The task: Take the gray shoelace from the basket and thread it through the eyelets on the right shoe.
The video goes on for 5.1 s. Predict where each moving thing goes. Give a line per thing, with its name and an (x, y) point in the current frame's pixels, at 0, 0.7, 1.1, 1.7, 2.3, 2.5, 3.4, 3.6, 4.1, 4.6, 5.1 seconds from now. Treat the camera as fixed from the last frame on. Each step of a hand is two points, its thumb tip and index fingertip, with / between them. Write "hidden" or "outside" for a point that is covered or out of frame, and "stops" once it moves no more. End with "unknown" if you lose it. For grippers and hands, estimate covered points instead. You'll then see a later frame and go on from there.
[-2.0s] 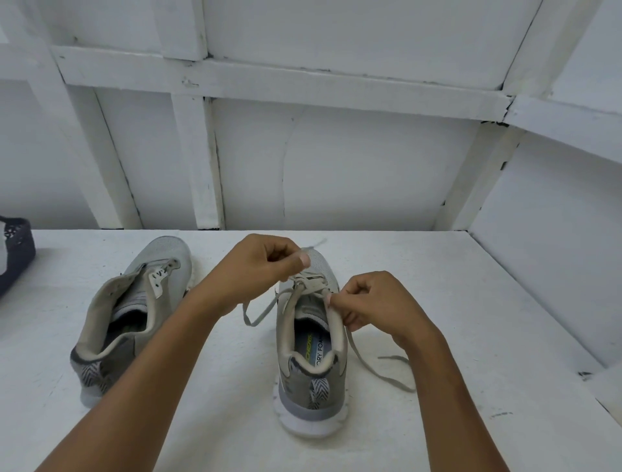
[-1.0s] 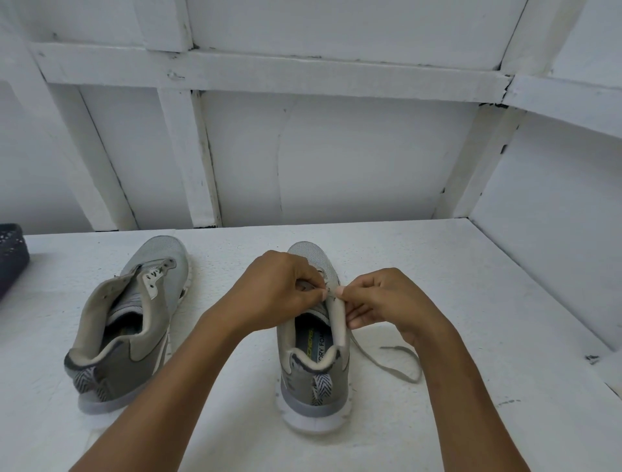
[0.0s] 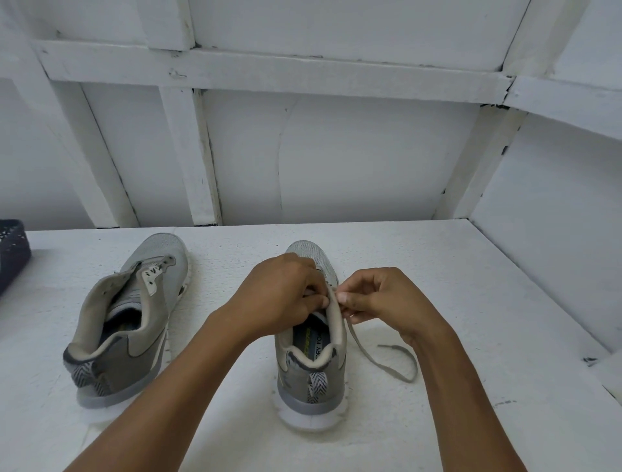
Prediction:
gray shoelace: (335, 292) (321, 284) (325, 285) (334, 292) (332, 291) (333, 291) (333, 291) (335, 291) (334, 293) (334, 290) (324, 286)
left hand: (329, 296)/(329, 295) (308, 270)/(299, 256) (308, 302)/(309, 272) (315, 284)/(317, 287) (318, 285)/(315, 292) (318, 292)/(324, 294) (323, 289)/(324, 292) (329, 283)/(321, 292) (319, 291)/(325, 293) (324, 281)/(318, 285) (311, 298)/(294, 290)
right hand: (338, 298)/(336, 298) (344, 303)/(349, 313) (378, 262)/(385, 275) (337, 298)/(336, 293) (335, 289)/(334, 306) (329, 284)/(338, 296) (339, 302)/(339, 297) (339, 297)/(341, 302) (342, 291)/(348, 305) (341, 296)/(344, 310) (334, 275)/(330, 288)

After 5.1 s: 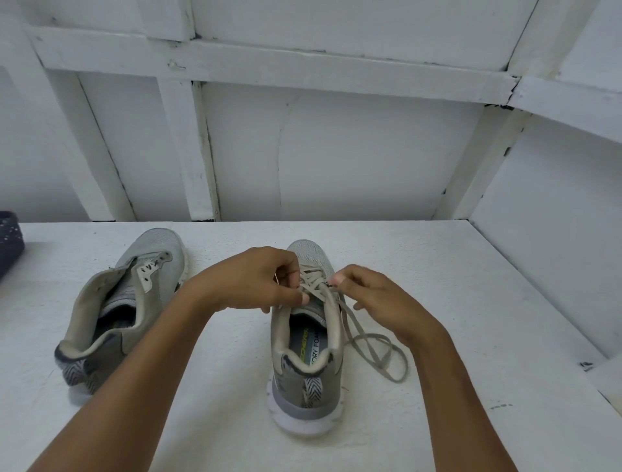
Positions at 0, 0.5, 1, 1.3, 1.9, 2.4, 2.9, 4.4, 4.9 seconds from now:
gray shoelace: (322, 286) (317, 284) (323, 286) (324, 287) (335, 289) (331, 287) (310, 282) (301, 286) (309, 282)
left hand: (309, 298)/(292, 289) (278, 288)/(282, 275) (284, 287)/(287, 274) (285, 287)/(288, 275) (352, 247)/(351, 263) (333, 251)/(325, 264) (288, 282)/(273, 299) (244, 231)/(250, 237) (269, 258)/(271, 265)
right hand: (332, 274)/(328, 287) (378, 236)/(385, 260) (475, 227)/(476, 253) (479, 242)/(480, 258) (350, 241)/(344, 263) (367, 230)/(388, 250) (323, 271)/(319, 269) (297, 311)/(301, 284) (313, 316)/(328, 269)

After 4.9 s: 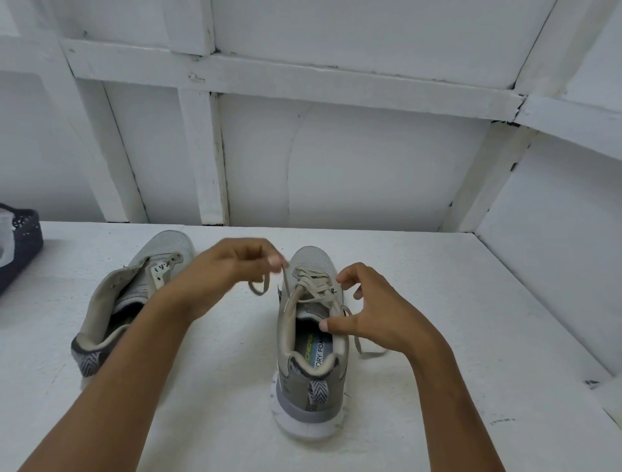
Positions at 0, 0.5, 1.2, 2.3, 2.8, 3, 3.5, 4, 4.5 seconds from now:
left hand: (277, 263)/(279, 270) (289, 293)/(282, 299) (287, 274)/(272, 293) (303, 283)/(312, 276) (290, 286)/(290, 284) (296, 284)/(287, 283) (301, 281)/(299, 288) stops
right hand: (318, 321)/(333, 276) (325, 297)/(343, 314) (347, 276)/(351, 289) (320, 290)/(316, 284) (329, 276)/(326, 283) (324, 283)/(334, 280) (319, 292)/(315, 291) stops

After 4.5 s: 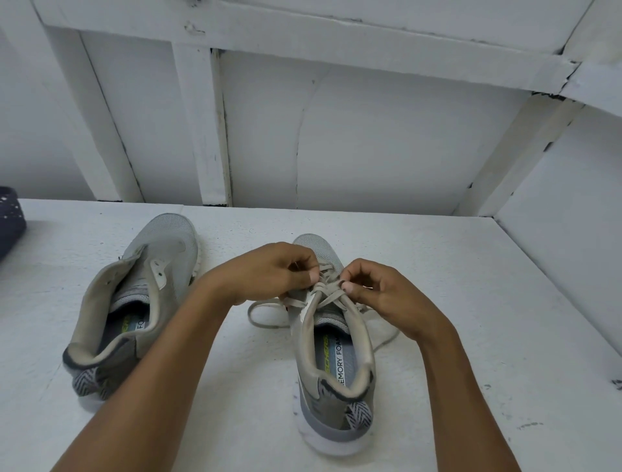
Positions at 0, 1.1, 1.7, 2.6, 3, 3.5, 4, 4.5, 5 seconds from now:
gray shoelace: (328, 290) (328, 290) (331, 288) (331, 291) (324, 286) (336, 277) (331, 273) (332, 273) (336, 277)
gray sneaker: (332, 346) (330, 347) (331, 347) (328, 346) (326, 344) (328, 330) stops
left hand: (316, 276)/(313, 285) (321, 277)/(321, 281) (304, 271)/(285, 276) (317, 283)/(321, 287) (306, 278)/(304, 286) (316, 261)/(319, 265) (314, 264)/(320, 254) (306, 262)/(287, 275) (323, 275)/(329, 275)
right hand: (341, 285)/(339, 288) (339, 282)/(343, 283) (350, 290)/(355, 297) (341, 290)/(338, 290) (341, 289)/(342, 294) (359, 270)/(358, 273) (341, 272)/(348, 272) (354, 275)/(360, 292) (345, 285)/(344, 283)

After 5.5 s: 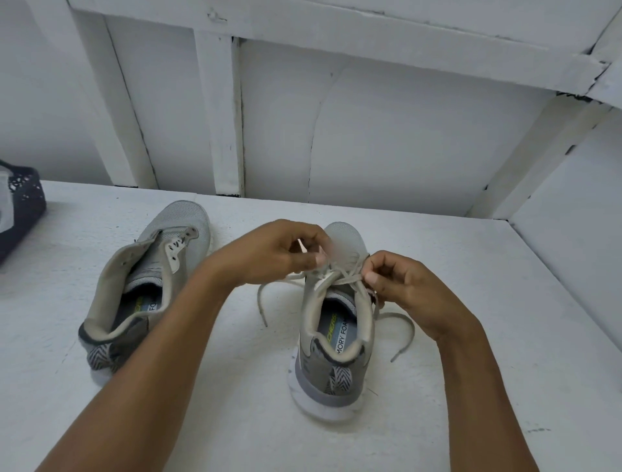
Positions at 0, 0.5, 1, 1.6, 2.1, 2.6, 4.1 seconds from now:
gray shoelace: (341, 275) (338, 270) (343, 272) (345, 276) (344, 267) (343, 268) (360, 255)
left hand: (325, 258)/(334, 258) (315, 254)/(313, 264) (327, 261)/(310, 274) (330, 282)/(318, 283) (314, 212)/(300, 224) (323, 276)/(313, 286) (410, 23)/outside
right hand: (361, 276)/(360, 279) (381, 272)/(384, 276) (358, 272)/(360, 288) (364, 291)/(361, 296) (424, 241)/(427, 263) (366, 290)/(372, 303) (455, 24)/outside

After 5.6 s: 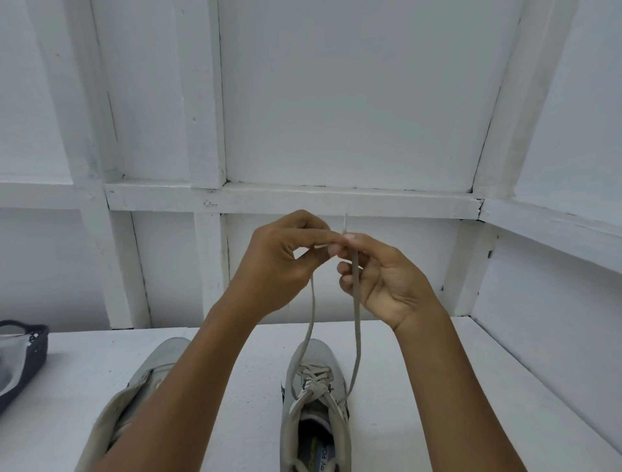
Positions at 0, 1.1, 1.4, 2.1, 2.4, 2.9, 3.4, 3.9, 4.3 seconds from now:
left hand: (334, 244)/(345, 234) (304, 388)/(293, 387) (300, 362)/(293, 374) (306, 360)/(291, 364) (313, 393)/(300, 394) (286, 402)/(285, 410) (292, 391)/(277, 405) (296, 356)/(293, 378) (305, 353)/(319, 349)
right hand: (341, 238)/(337, 240) (334, 396)/(335, 395) (345, 416)/(341, 410) (347, 364)/(352, 368) (329, 395)/(340, 406) (337, 389)/(347, 412) (354, 351)/(354, 373) (337, 356)/(325, 349) (341, 363)/(328, 341)

